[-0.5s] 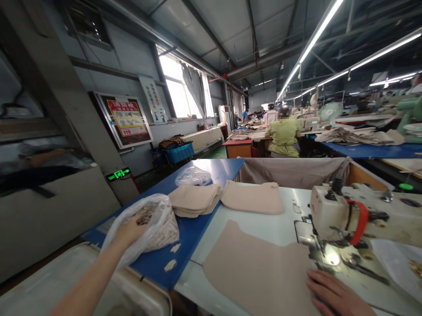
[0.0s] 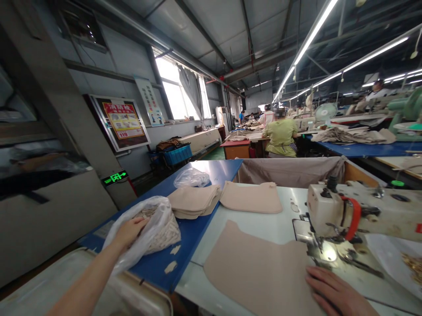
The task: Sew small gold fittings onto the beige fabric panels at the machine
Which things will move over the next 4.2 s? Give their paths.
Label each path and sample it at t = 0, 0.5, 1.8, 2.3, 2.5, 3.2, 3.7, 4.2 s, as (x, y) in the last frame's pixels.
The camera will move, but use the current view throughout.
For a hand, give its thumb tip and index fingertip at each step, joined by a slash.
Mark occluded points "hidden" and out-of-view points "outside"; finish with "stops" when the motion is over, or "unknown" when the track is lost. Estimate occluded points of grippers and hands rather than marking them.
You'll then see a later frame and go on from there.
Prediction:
beige fabric panel: (257, 270) (255, 269) (249, 258) stops
small beige fabric tab: (144, 219) hidden (301, 243) (304, 246) (307, 248) (307, 253) (308, 250) (311, 254)
small gold ring fitting: hidden hidden hidden (414, 270) (401, 271) (322, 255) (318, 252) (317, 256)
right hand: (315, 300)/(303, 282) (314, 292)/(302, 279) (418, 281)/(408, 281) (418, 272)/(405, 270) (402, 268)/(392, 270) (325, 252)/(325, 257) (324, 255)/(323, 256) (322, 257)/(318, 258)

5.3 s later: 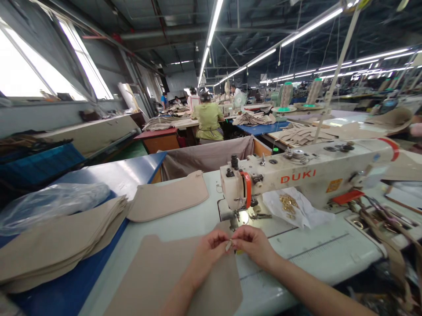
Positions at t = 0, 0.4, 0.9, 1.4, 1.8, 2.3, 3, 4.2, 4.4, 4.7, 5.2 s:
beige fabric panel: (175, 276) (175, 276) (175, 276) (175, 276) (175, 276) (175, 275) (180, 291) stops
small gold ring fitting: (232, 241) (231, 244) (233, 244) (233, 242) (233, 242) (238, 241) (233, 236) (240, 245) (239, 244) hidden hidden
left hand: (233, 244)/(229, 246) (227, 250)/(225, 250) (228, 248)/(224, 249) (232, 245)/(224, 244) (229, 245)/(224, 245) (219, 238)/(218, 232) (223, 244)/(227, 241) (228, 238)/(232, 244) stops
right hand: (231, 242)/(232, 242) (228, 258)/(231, 246) (235, 243)/(235, 250) (234, 243)/(235, 246) (234, 242)/(233, 247) (241, 243)/(240, 247) (234, 241)/(235, 245) (249, 263)/(242, 258) (240, 261)/(240, 256) (239, 258)/(235, 254) (239, 256)/(236, 253)

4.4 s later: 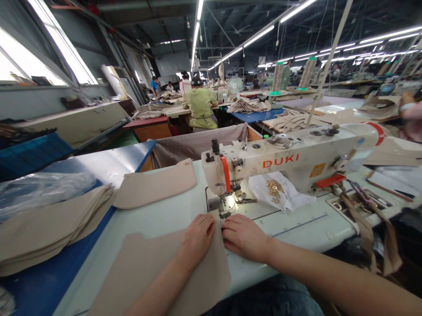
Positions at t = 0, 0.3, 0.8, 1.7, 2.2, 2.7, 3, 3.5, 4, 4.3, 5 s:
beige fabric panel: (166, 272) (166, 271) (166, 270) (166, 265) (167, 264) (165, 266) (167, 261) (180, 239) (180, 233) (180, 232) (179, 243)
small beige fabric tab: (218, 226) (217, 225) (216, 225) (218, 224) (218, 221) (216, 221) (217, 219) (224, 206) (224, 204) (223, 203) (222, 207)
left hand: (213, 223)/(216, 228) (213, 223)/(216, 228) (213, 222)/(217, 228) (215, 220)/(218, 224) (215, 220)/(218, 224) (213, 221)/(219, 223) (215, 219)/(220, 222) (222, 205)/(226, 208) (221, 203)/(224, 205) (221, 202)/(224, 205) (220, 208)/(225, 205)
right hand: (222, 243)/(222, 239) (221, 240)/(218, 237) (221, 238)/(218, 236) (220, 239)/(221, 241) (220, 239)/(217, 235) (219, 235)/(218, 234) (221, 233)/(222, 232) (227, 218)/(228, 217) (225, 214)/(226, 214) (225, 213)/(225, 213) (226, 219)/(226, 219)

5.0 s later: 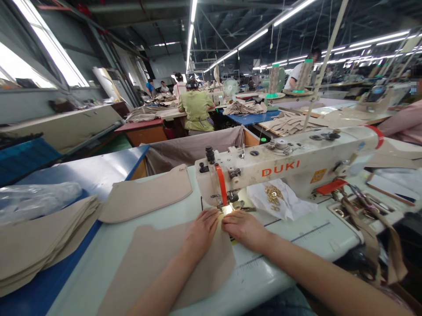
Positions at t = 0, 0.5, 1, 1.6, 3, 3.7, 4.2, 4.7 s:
beige fabric panel: (171, 263) (174, 261) (173, 253) (173, 255) hidden (140, 197) (140, 201) (140, 201)
beige fabric panel: (41, 237) (41, 237) (41, 237) (41, 237) (41, 237) (41, 237) (32, 270) (21, 310)
right hand: (224, 232)/(224, 231) (224, 233)/(224, 232) (224, 231)/(224, 231) (223, 230)/(223, 230) (209, 248)/(202, 244) (212, 248)/(203, 249) (211, 250)/(204, 250) (210, 252)/(203, 252)

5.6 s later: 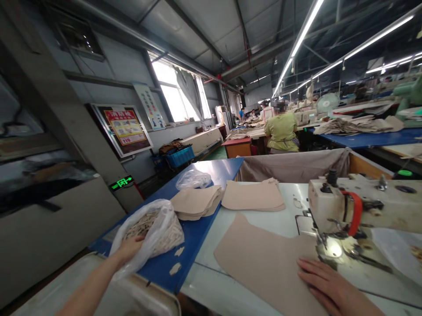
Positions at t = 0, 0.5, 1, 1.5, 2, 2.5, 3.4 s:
beige fabric panel: (267, 262) (268, 260) (267, 259) (275, 232) stops
small beige fabric tab: hidden (145, 222) (220, 240) (335, 267) (310, 239) (310, 244) (311, 248)
small gold ring fitting: hidden hidden hidden hidden hidden outside (323, 245)
right hand: (311, 291)/(297, 276) (312, 291)/(297, 277) (312, 286)/(297, 274) (335, 264)/(329, 266) outside outside/(421, 275) (324, 246)/(319, 245)

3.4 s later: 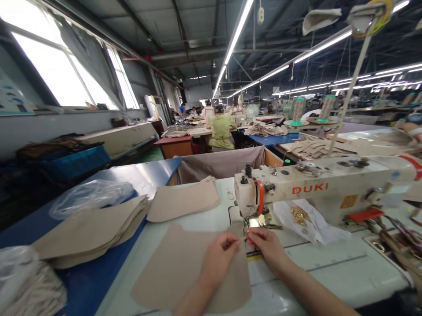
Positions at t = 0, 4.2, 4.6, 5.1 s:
small gold ring fitting: (247, 233) (239, 243) stops
right hand: (247, 235)/(244, 234) (237, 247)/(243, 248) (242, 245)/(245, 250) (243, 245)/(245, 244)

